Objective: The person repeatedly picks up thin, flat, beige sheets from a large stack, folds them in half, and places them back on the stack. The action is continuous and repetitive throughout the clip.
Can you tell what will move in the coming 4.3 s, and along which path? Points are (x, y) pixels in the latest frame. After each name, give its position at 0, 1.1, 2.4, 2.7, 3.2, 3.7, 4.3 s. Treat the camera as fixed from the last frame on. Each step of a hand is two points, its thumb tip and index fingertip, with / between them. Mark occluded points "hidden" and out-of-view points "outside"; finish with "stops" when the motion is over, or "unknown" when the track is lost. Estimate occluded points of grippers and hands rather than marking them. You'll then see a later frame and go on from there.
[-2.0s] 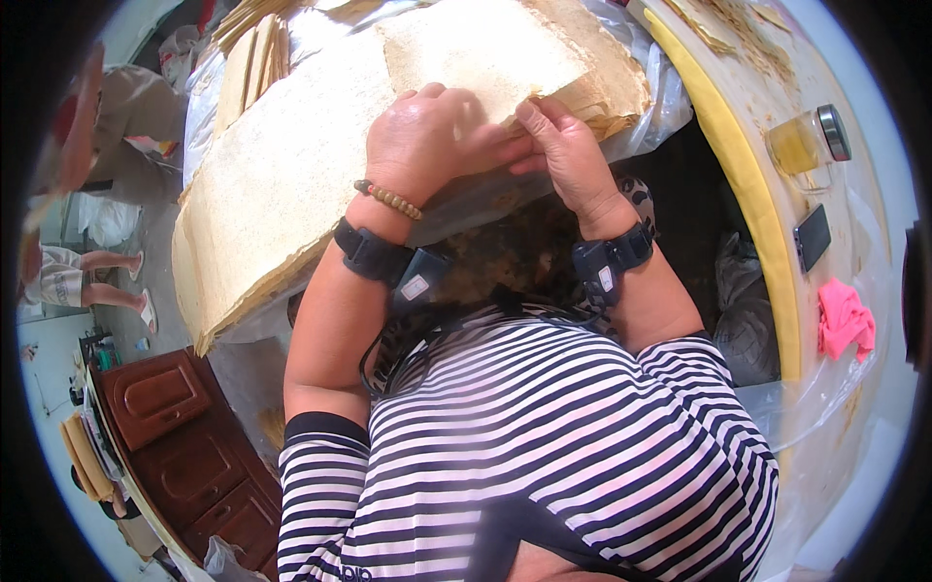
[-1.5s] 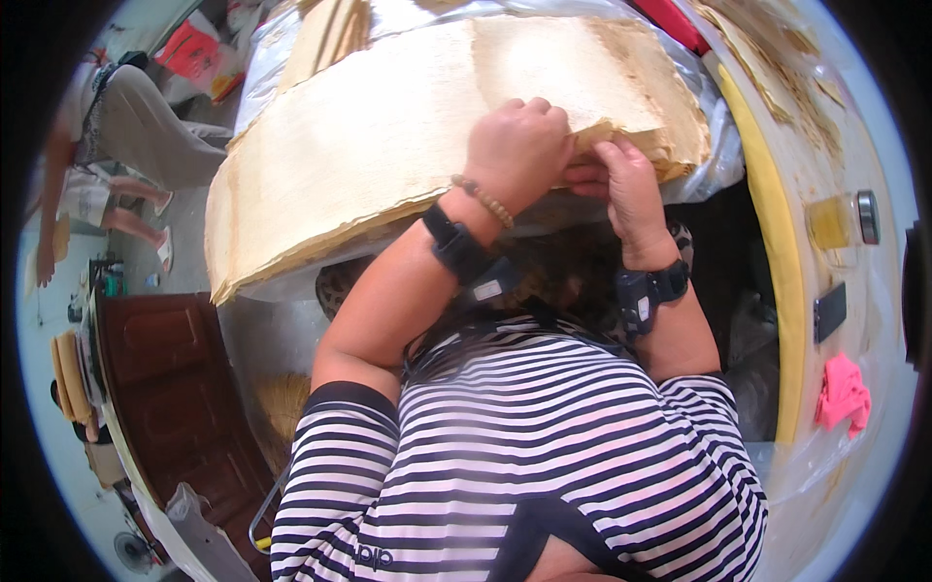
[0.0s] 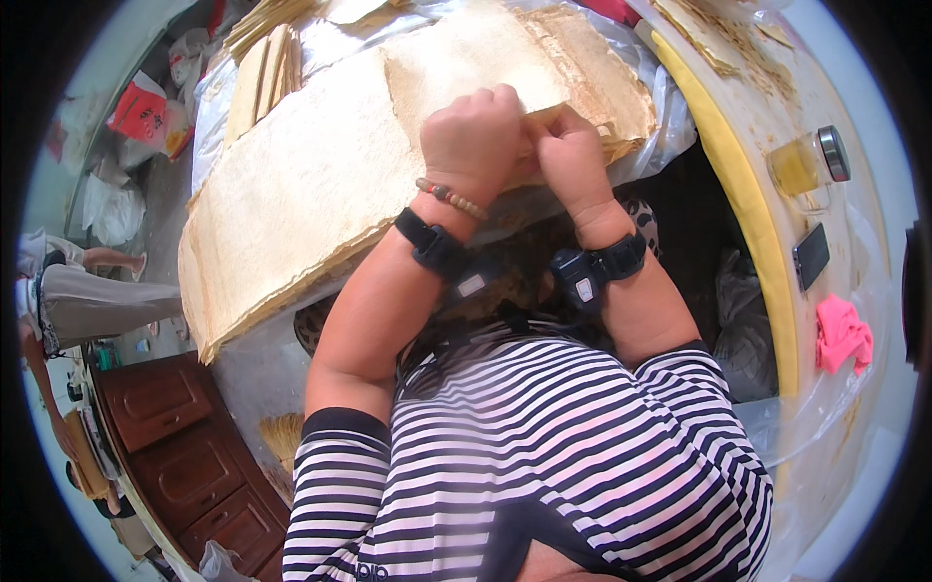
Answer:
thin beige sheet with ragged brown edge: (478, 65) (502, 94) (475, 46) (458, 41) (380, 33) (382, 87) (325, 166)
left hand: (503, 106)/(497, 113) (451, 75)/(439, 77) (517, 82)/(505, 78) (513, 83)/(487, 82) (382, 56)/(392, 40) (343, 100)/(318, 55) (293, 199)/(308, 191)
right hand: (524, 121)/(523, 121) (562, 101)/(558, 106) (473, 86)/(474, 81) (458, 65)/(464, 56) (487, 66)/(502, 60) (430, 193)/(436, 144) (388, 192)/(433, 100)

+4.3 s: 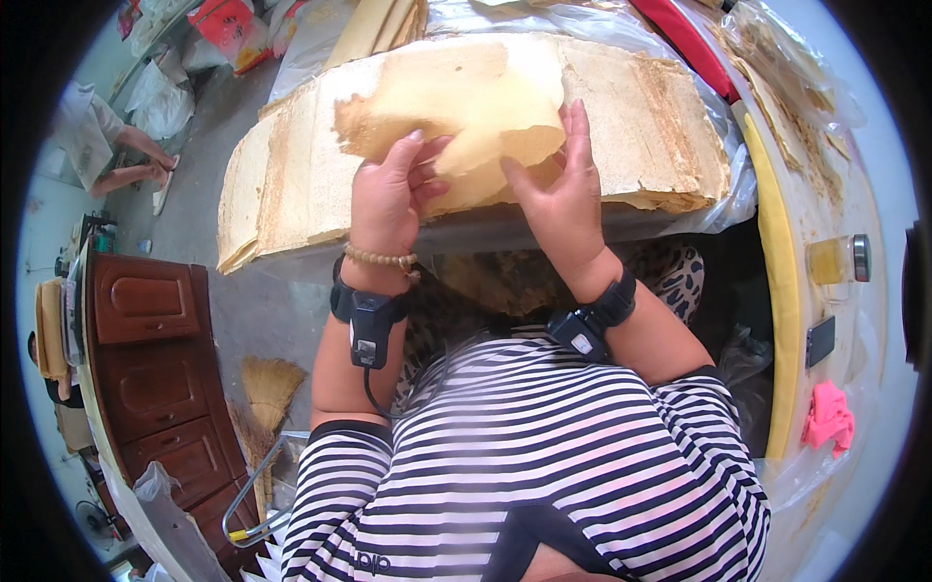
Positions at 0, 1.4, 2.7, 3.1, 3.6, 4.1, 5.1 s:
thin beige sheet with ragged brown edge: (454, 116) (432, 128) (337, 164) stops
left hand: (415, 133)/(427, 133) (427, 153)/(424, 140) (260, 235)/(262, 249) (257, 246)/(273, 247) (334, 252)/(334, 239) (301, 257)/(292, 236) (294, 211)/(296, 233)
right hand: (514, 162)/(581, 101) (558, 95)/(585, 91) (456, 137)/(454, 99) (457, 137)/(453, 100) stops

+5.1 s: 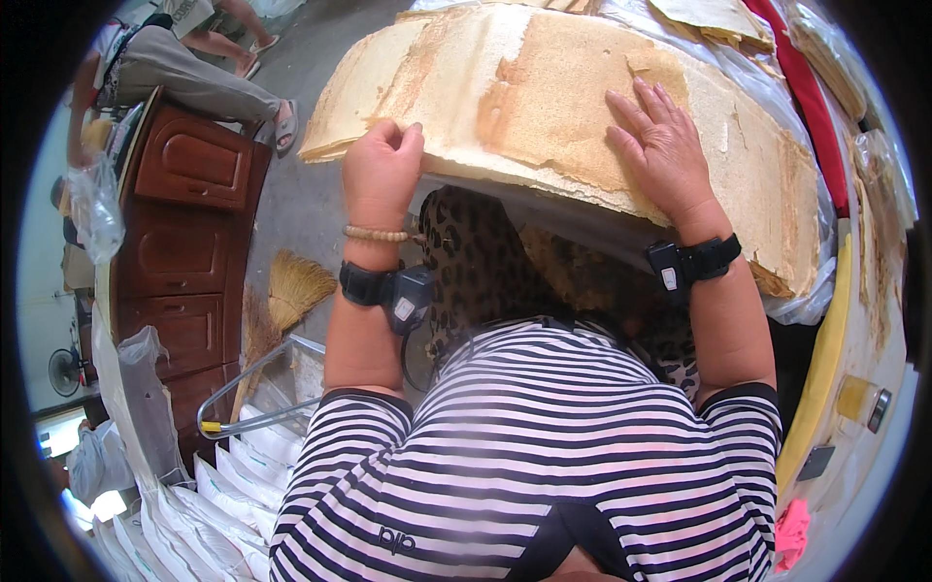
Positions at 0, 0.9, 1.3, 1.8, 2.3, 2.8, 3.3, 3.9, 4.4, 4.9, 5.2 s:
thin beige sheet: (444, 80) (459, 62) (437, 78) (473, 82) (519, 84) (537, 90) (502, 82) (460, 75) (613, 78) (589, 102) (581, 117)
left hand: (419, 125)/(410, 149) (418, 156)/(428, 138) (413, 168)/(429, 145) (447, 103)/(446, 102) (475, 89)/(474, 85) (480, 68)/(485, 49) (472, 68)/(485, 52) (453, 82)/(455, 70) (659, 161)/(657, 144) (614, 127)/(600, 76) (597, 75)/(586, 40)
right hand: (613, 129)/(615, 93) (425, 129)/(438, 119) (431, 95)/(439, 96) (465, 66)/(469, 71) (527, 45)/(512, 52) (591, 46)/(574, 46) (548, 85)/(535, 70) (635, 153)/(643, 113) (664, 134)/(655, 120) (645, 139)/(660, 106) (649, 147)/(653, 125)

